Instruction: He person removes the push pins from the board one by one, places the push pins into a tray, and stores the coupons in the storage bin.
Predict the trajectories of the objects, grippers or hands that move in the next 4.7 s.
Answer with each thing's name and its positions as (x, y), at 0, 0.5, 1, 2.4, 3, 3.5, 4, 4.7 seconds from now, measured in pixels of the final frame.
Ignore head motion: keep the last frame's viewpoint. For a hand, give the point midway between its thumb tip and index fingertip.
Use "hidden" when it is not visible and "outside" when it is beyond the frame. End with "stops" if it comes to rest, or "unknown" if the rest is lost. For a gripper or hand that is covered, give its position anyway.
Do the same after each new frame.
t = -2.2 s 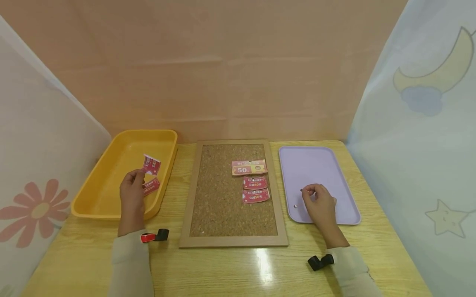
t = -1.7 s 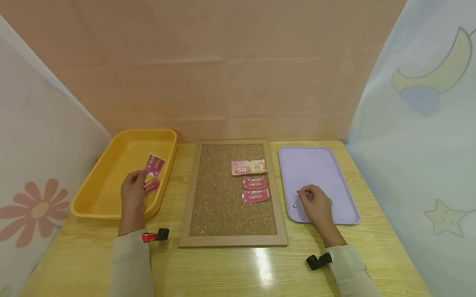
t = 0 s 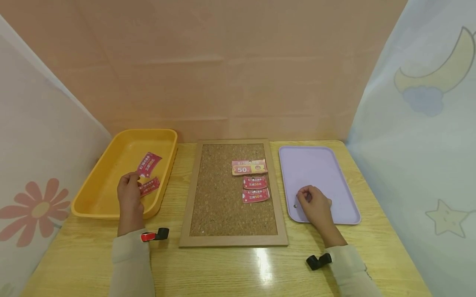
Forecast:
pink coupon: (148, 167) (150, 173) (146, 188) stops
left hand: (136, 173) (135, 172) (134, 172) (174, 164) (217, 171) (240, 175) (250, 183) (247, 191)
right hand: (304, 196) (304, 196) (304, 196) (283, 188) (264, 183) (259, 182) (258, 189) (258, 193)

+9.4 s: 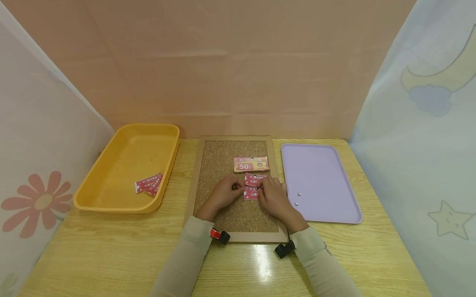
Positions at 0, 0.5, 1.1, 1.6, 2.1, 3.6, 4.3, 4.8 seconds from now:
pink coupon: (253, 193) (253, 193) (253, 193) (253, 193) (253, 193) (252, 192) (255, 193) (229, 183)
metal push pin: hidden hidden hidden hidden (257, 189) (260, 186) (280, 186) (293, 192)
left hand: (248, 191) (248, 191) (248, 191) (247, 191) (247, 190) (247, 190) (245, 188) (218, 181)
right hand: (262, 190) (261, 189) (262, 190) (261, 190) (261, 190) (264, 189) (285, 188) (299, 194)

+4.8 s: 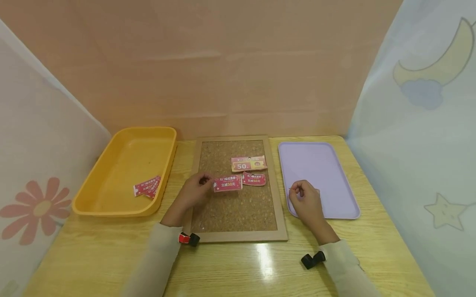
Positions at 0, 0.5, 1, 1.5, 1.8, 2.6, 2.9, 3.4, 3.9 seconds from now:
pink coupon: (227, 183) (191, 171) (148, 168) (139, 167) (143, 169) (143, 196) stops
metal push pin: (291, 190) (300, 198) (302, 198) (302, 197) (302, 197) (301, 197) (299, 199) (299, 200) hidden
left hand: (216, 181) (177, 173) (133, 175) (124, 175) (126, 176) (130, 178) (131, 178) (136, 171) (207, 175)
right hand: (297, 192) (307, 198) (310, 198) (309, 198) (309, 198) (309, 198) (308, 198) (308, 198) (299, 192)

